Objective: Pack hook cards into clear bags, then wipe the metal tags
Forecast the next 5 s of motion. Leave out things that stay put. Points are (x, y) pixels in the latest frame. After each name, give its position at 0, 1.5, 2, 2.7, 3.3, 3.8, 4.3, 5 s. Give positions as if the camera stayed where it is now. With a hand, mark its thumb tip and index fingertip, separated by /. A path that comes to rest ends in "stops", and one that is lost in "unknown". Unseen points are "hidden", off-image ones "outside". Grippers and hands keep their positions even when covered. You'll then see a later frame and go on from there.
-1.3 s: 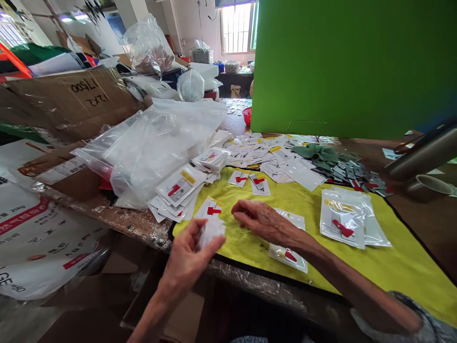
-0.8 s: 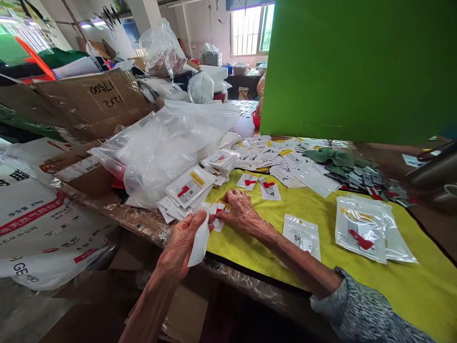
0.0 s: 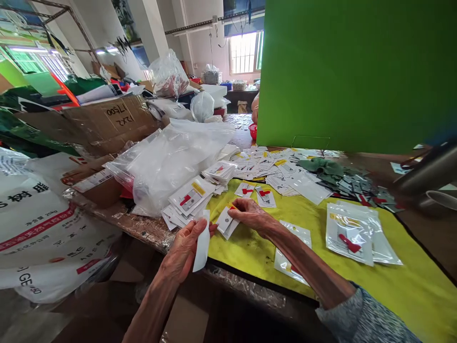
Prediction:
clear bag with white backing: (202, 244) (269, 241) (274, 250) (275, 295) (282, 267) (296, 259) (309, 267) (309, 267)
card with red and grey hook: (228, 220) (279, 233) (270, 251) (265, 293) (274, 272) (288, 267) (296, 263) (296, 263)
left hand: (209, 220)/(211, 219) (279, 252)/(272, 222) (288, 265)/(278, 228) (293, 259)/(286, 269) (280, 236)/(270, 246) (289, 231)/(279, 239) (299, 188)/(294, 186) (307, 173)/(293, 176)
right hand: (228, 213)/(233, 213) (280, 229)/(284, 237) (274, 243)/(293, 249) (272, 282)/(283, 284) (285, 238)/(289, 258) (297, 238)/(307, 252) (313, 208)/(305, 208) unknown

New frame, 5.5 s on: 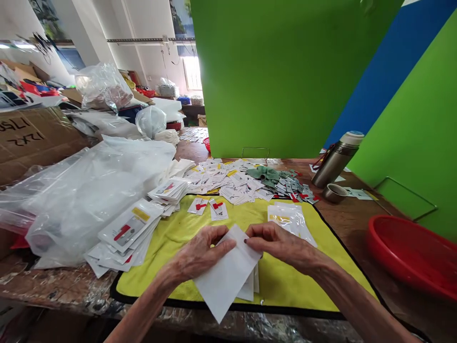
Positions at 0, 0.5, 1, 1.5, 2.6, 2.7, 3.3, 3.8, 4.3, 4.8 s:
clear bag with white backing: (226, 272) (224, 243) (224, 245) (227, 250) (226, 256) (224, 260) (219, 261) (211, 258) (211, 261) (196, 252)
left hand: (241, 239)/(234, 252) (229, 254)/(217, 266) (225, 262)/(221, 274) (220, 265)/(225, 286) (216, 249)/(215, 240) (220, 255)/(210, 229) (226, 270)/(219, 246) (223, 281)/(216, 239) (226, 275)/(215, 241) (208, 260)/(196, 241)
right hand: (242, 241)/(249, 251) (208, 264)/(224, 283) (223, 267)/(234, 285) (243, 255)/(236, 262) (231, 255)/(231, 261) (228, 255)/(228, 262) (212, 265)/(222, 263) (212, 258)/(224, 264) (200, 264)/(215, 272) (221, 207)/(223, 207)

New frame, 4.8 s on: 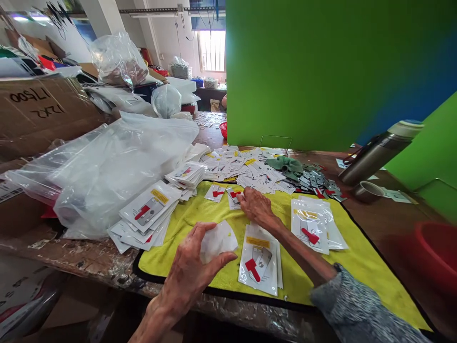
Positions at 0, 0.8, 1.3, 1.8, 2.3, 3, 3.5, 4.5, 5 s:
clear bag with white backing: (218, 241) (219, 245) (218, 240) (232, 252) (241, 249) (241, 253) (234, 280) (256, 269) (257, 243)
card with red and grey hook: (235, 198) (233, 197) (255, 227) (261, 252) (248, 248) (241, 256) (229, 282) (253, 272) (252, 273)
left hand: (232, 251)/(218, 230) (231, 256)/(218, 231) (232, 249)/(220, 228) (252, 273)/(244, 234) (253, 262)/(245, 228) (257, 269)/(250, 229) (249, 247)/(238, 257) (258, 229)/(249, 232) (211, 154)/(206, 151)
right hand: (239, 196)/(240, 197) (233, 194)/(237, 194) (244, 218)/(246, 220) (251, 258)/(252, 239) (249, 231)/(253, 237) (237, 247)/(245, 251) (243, 270)/(245, 266) (267, 244)/(267, 249) (226, 178)/(222, 174)

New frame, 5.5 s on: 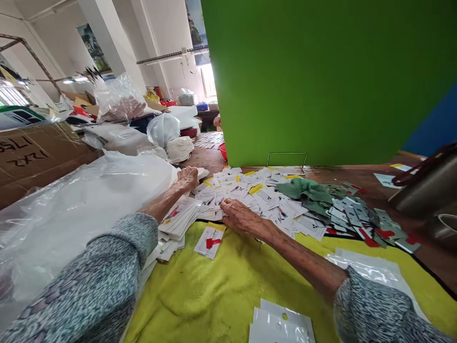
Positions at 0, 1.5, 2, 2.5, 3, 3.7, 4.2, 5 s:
clear bag with white backing: hidden (292, 193) (349, 181) outside outside hidden outside outside
stack of empty white bags: hidden (290, 197) (276, 196) stops
right hand: (225, 217)/(222, 216) (310, 192)/(313, 197) (384, 178)/(389, 188) (365, 325)/(340, 297) outside unknown

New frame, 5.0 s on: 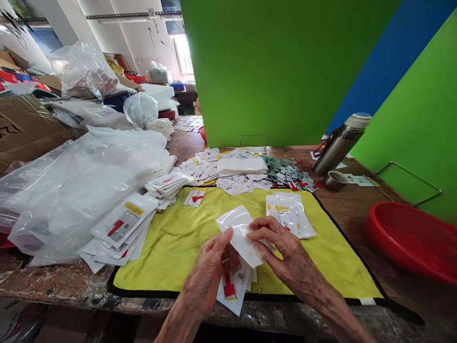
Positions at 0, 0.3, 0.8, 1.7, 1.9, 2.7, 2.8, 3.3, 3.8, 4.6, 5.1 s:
clear bag with white backing: (241, 235) (241, 236) (241, 238) (238, 252) (215, 242) (179, 210) (179, 210) (178, 211) (201, 214) (215, 224) (220, 230)
card with red and grey hook: (195, 198) (195, 198) (195, 198) (195, 198) (195, 198) (192, 198) (192, 198) (191, 194) (220, 195) (218, 221) (220, 229)
left hand: (234, 232)/(244, 237) (241, 233)/(242, 228) (239, 231)/(242, 233) (248, 267)/(239, 242) (222, 250)/(213, 235) (182, 190)/(183, 194) (182, 190)/(184, 193) (182, 192)/(186, 195) (210, 221)/(201, 201) (227, 233)/(218, 207) (233, 246)/(225, 209)
right hand: (255, 242)/(245, 239) (251, 242)/(242, 235) (244, 244)/(238, 240) (230, 250)/(234, 255) (225, 231)/(228, 239) (192, 199)/(196, 190) (191, 200)/(195, 190) (189, 195)/(190, 192) (214, 188)/(218, 184) (223, 207)/(224, 224) (224, 230)/(229, 233)

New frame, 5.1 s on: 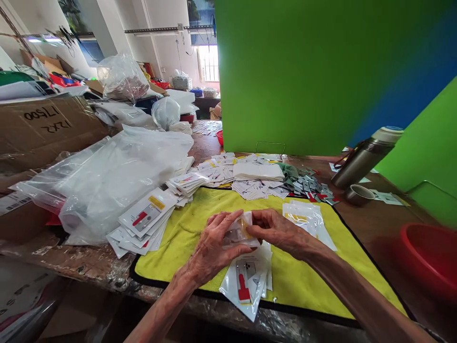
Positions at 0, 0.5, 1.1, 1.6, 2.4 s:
clear bag with white backing: (239, 232) (244, 320) outside outside outside
card with red and grey hook: (241, 231) (244, 339) outside outside outside
left hand: (251, 249)/(244, 212) (255, 276)/(241, 281) outside outside (246, 302)/(243, 294)
right hand: (244, 232)/(248, 235) (248, 297)/(259, 293) outside outside (279, 315)/(277, 323)

